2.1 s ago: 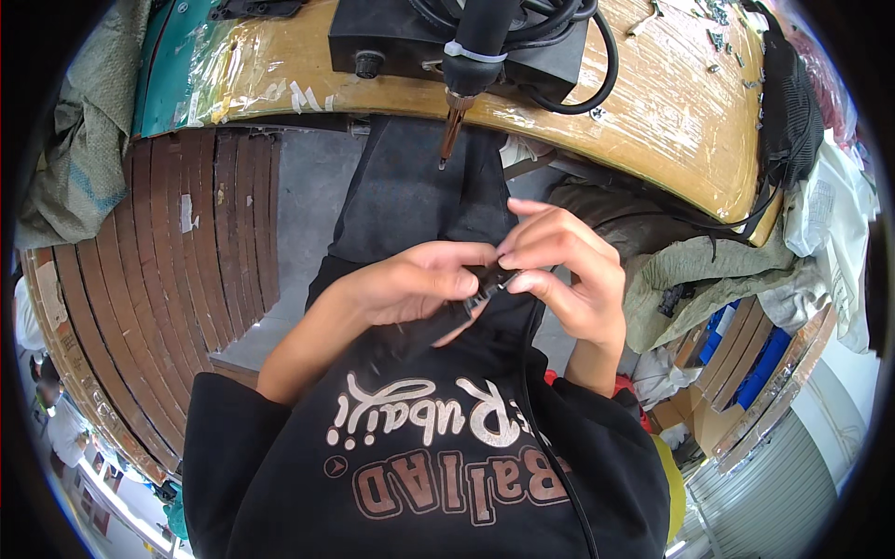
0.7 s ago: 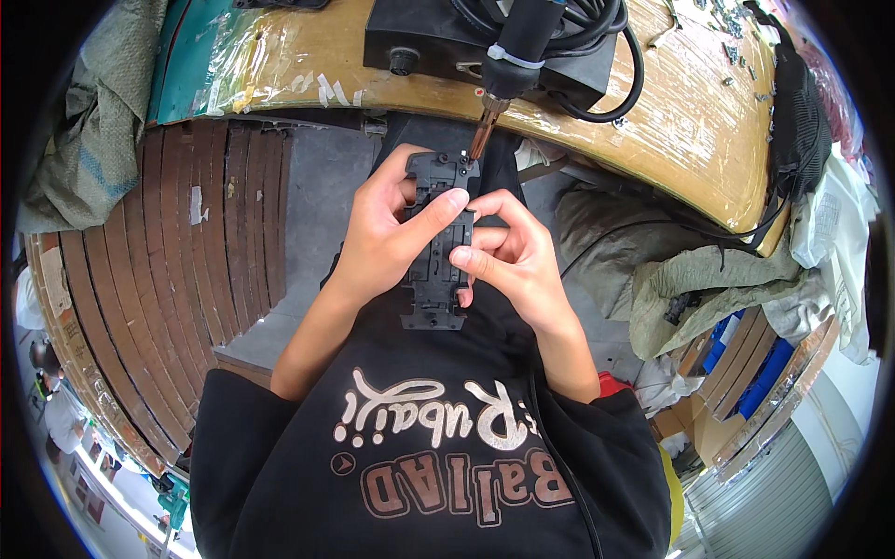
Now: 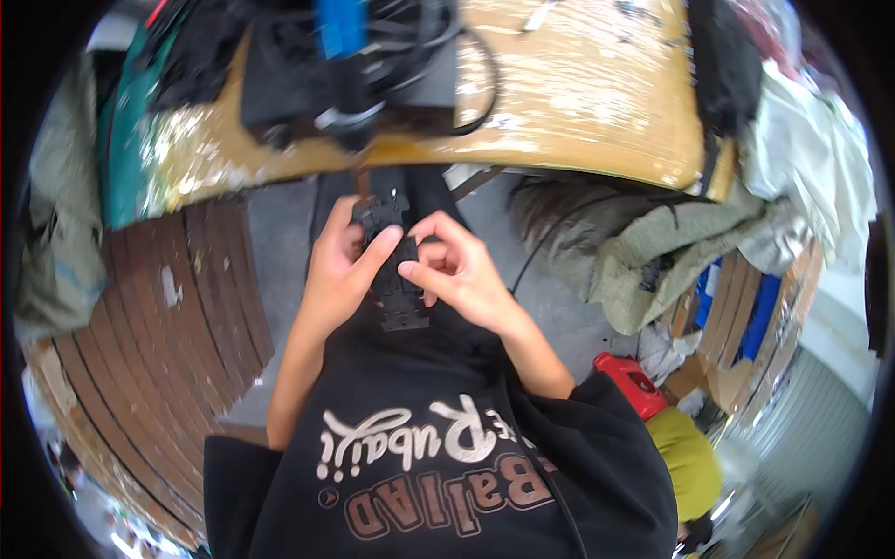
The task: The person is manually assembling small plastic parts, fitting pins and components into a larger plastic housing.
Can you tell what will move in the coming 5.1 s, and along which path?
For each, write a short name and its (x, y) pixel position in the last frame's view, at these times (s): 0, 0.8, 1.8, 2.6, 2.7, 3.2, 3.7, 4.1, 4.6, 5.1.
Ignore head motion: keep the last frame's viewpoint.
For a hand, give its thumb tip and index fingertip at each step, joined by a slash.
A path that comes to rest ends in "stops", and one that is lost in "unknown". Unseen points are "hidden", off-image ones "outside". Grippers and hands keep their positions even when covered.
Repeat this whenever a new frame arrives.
black plastic toy car chassis: hidden hidden hidden hidden hidden hidden (170, 27) (145, 17) (73, 188) (281, 284)
left hand: (391, 232)/(379, 205) (343, 219)/(345, 216) unknown
right hand: (410, 270)/(419, 247) (661, 243)/(671, 239) (648, 72)/(649, 60) (652, 74)/(649, 66) (652, 74)/(649, 65) (652, 73)/(651, 64) (629, 42)/(637, 35) (636, 45)/(643, 52) (641, 46)/(648, 52) (648, 60)/(645, 56)

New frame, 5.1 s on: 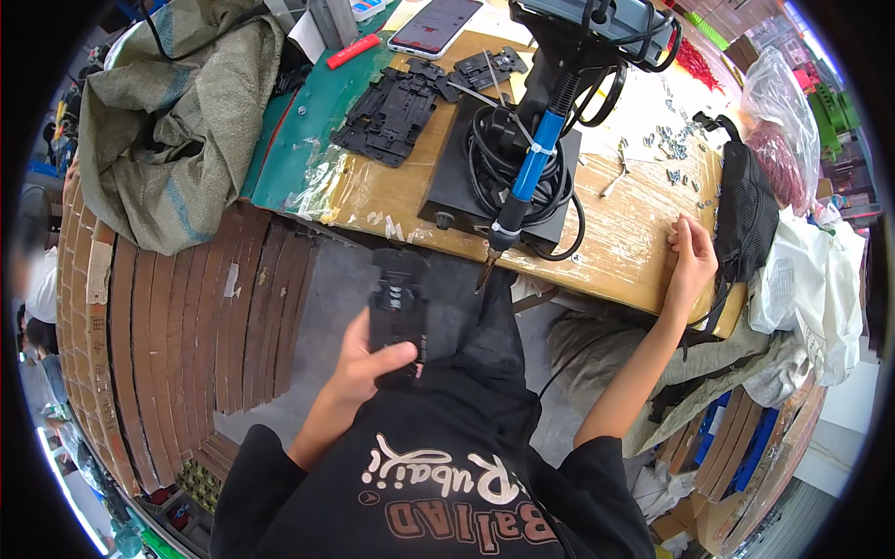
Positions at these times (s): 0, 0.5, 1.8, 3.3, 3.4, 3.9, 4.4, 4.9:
black plastic toy car chassis: (399, 316) (470, 356) (483, 356) (204, 93) (212, 87) hidden hidden hidden
green woven sack: (176, 126) (176, 126) (176, 126) (176, 126) (146, 86) (152, 90) (152, 105) (170, 110)
left hand: (407, 346)/(408, 317) (476, 389)/(486, 352) (478, 383)/(461, 362) (189, 95)/(204, 73) (193, 93)/(207, 73) (248, 52)/(256, 49) (231, 84)/(213, 57) (194, 126)/(193, 109)
right hand: (681, 221)/(680, 217) (673, 261)/(670, 243) (592, 315)/(598, 306) (668, 243)/(668, 240) stops

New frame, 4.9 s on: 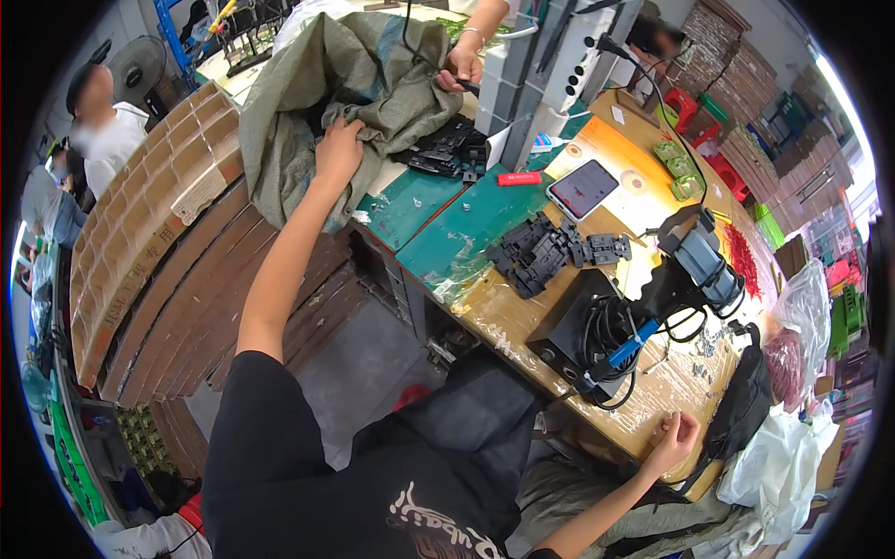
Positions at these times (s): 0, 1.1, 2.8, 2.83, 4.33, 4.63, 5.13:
green woven sack: (343, 112) (337, 125) (352, 137) (353, 137) (357, 125) stops
left hand: (355, 142)/(361, 127) (459, 88)/(458, 82) (328, 111)/(325, 89) (327, 114)/(326, 92) (329, 98)/(326, 85) (334, 85)/(331, 64) (333, 96)/(328, 82)

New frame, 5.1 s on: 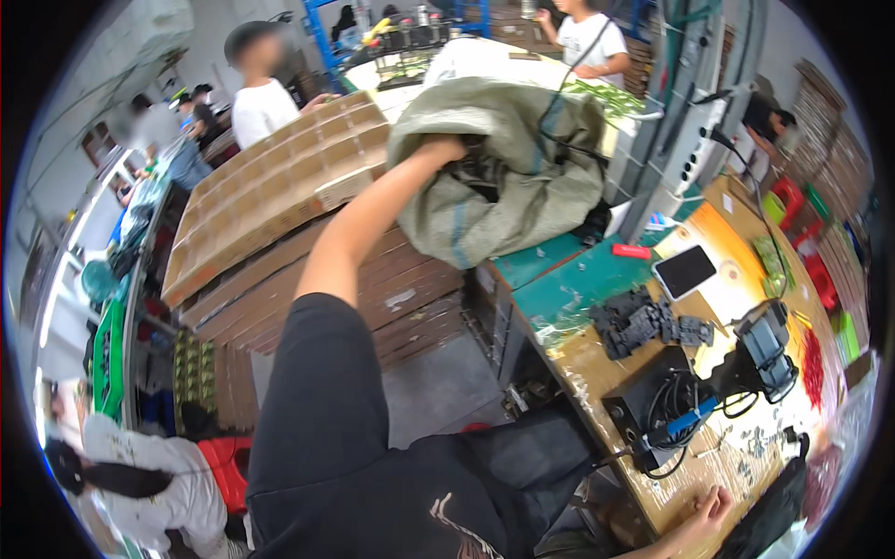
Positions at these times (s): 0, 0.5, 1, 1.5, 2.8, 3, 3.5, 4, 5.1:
green woven sack: (496, 168) (493, 162) (488, 170) (481, 170) (511, 194) (511, 194) (511, 194) (496, 187) (464, 175)
small bunch of black plastic chassis: hidden hidden hidden hidden (531, 251) (617, 264) (609, 275) stops
left hand: (470, 136)/(467, 121) (461, 143)/(455, 137) (437, 168)/(437, 165) (428, 173)/(426, 163) (524, 256)/(551, 223) (600, 275)/(615, 235) (553, 229)/(551, 223) (501, 97)/(493, 88) (450, 130)/(457, 116)

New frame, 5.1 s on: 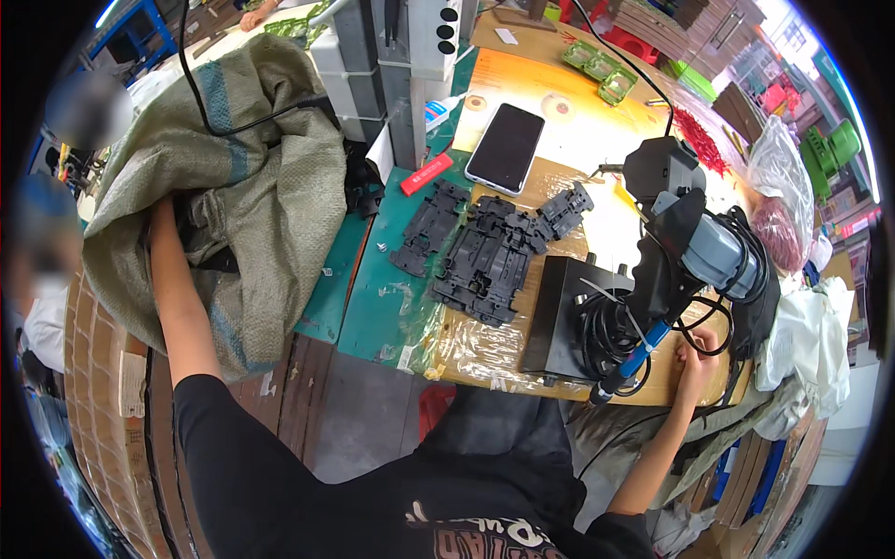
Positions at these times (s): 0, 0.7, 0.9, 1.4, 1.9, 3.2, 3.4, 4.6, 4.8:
green woven sack: (224, 210) (221, 205) (218, 210) (210, 214) (222, 218) (212, 276) stops
small silver pin: hidden hidden hidden hidden hidden hidden hidden (661, 446) (556, 500)
handful of black plastic chassis: hidden hidden hidden hidden hidden (463, 266) (469, 260) (475, 291) (475, 291)
black plastic toy car chassis: hidden hidden hidden hidden hidden hidden hidden (444, 454) (526, 507)
left hand: (182, 178)/(180, 159) (176, 173)/(169, 153) (171, 169)/(162, 152) (110, 208)/(103, 196) (134, 182)/(130, 176) (436, 262)/(427, 250) (447, 259)/(415, 235) (473, 430)/(463, 423) (540, 493)/(549, 496)
right hand: (689, 333)/(692, 332) (690, 329)/(692, 327) (690, 326)/(691, 325) (690, 327)/(691, 324) (690, 326)/(692, 325) (689, 329)/(690, 327) (688, 330)/(690, 328) (665, 446)/(667, 446) (554, 511)/(560, 502)

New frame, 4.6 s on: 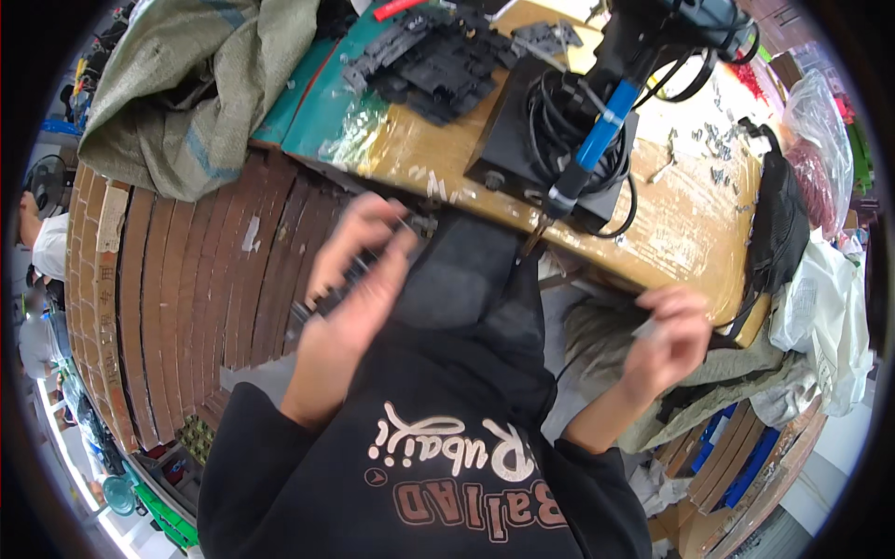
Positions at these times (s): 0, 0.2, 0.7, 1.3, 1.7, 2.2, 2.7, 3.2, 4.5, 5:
small silver pin: (645, 328) (489, 370) (517, 352) (560, 349) (552, 364) (535, 367) (528, 362) (527, 361) (535, 355) hidden
black plastic toy car chassis: (358, 271) (453, 374) (500, 335) (504, 361) (507, 382) (490, 381) (483, 376) (484, 374) (493, 370) (492, 369)
left hand: (398, 248)/(386, 235) (475, 359)/(487, 368) (492, 369)/(488, 336) (487, 383)/(491, 359) (488, 401)/(498, 376) (473, 396)/(488, 372) (468, 392)/(485, 372) (468, 390)/(485, 370) unknown
right hand: (650, 328)/(654, 333) (485, 387)/(493, 373) (515, 358)/(525, 345) (559, 357)/(571, 345) (550, 371)/(564, 357) (538, 372)/(548, 363) (533, 366)/(542, 362) (534, 365)/(542, 361) (540, 359)/(535, 348) unknown

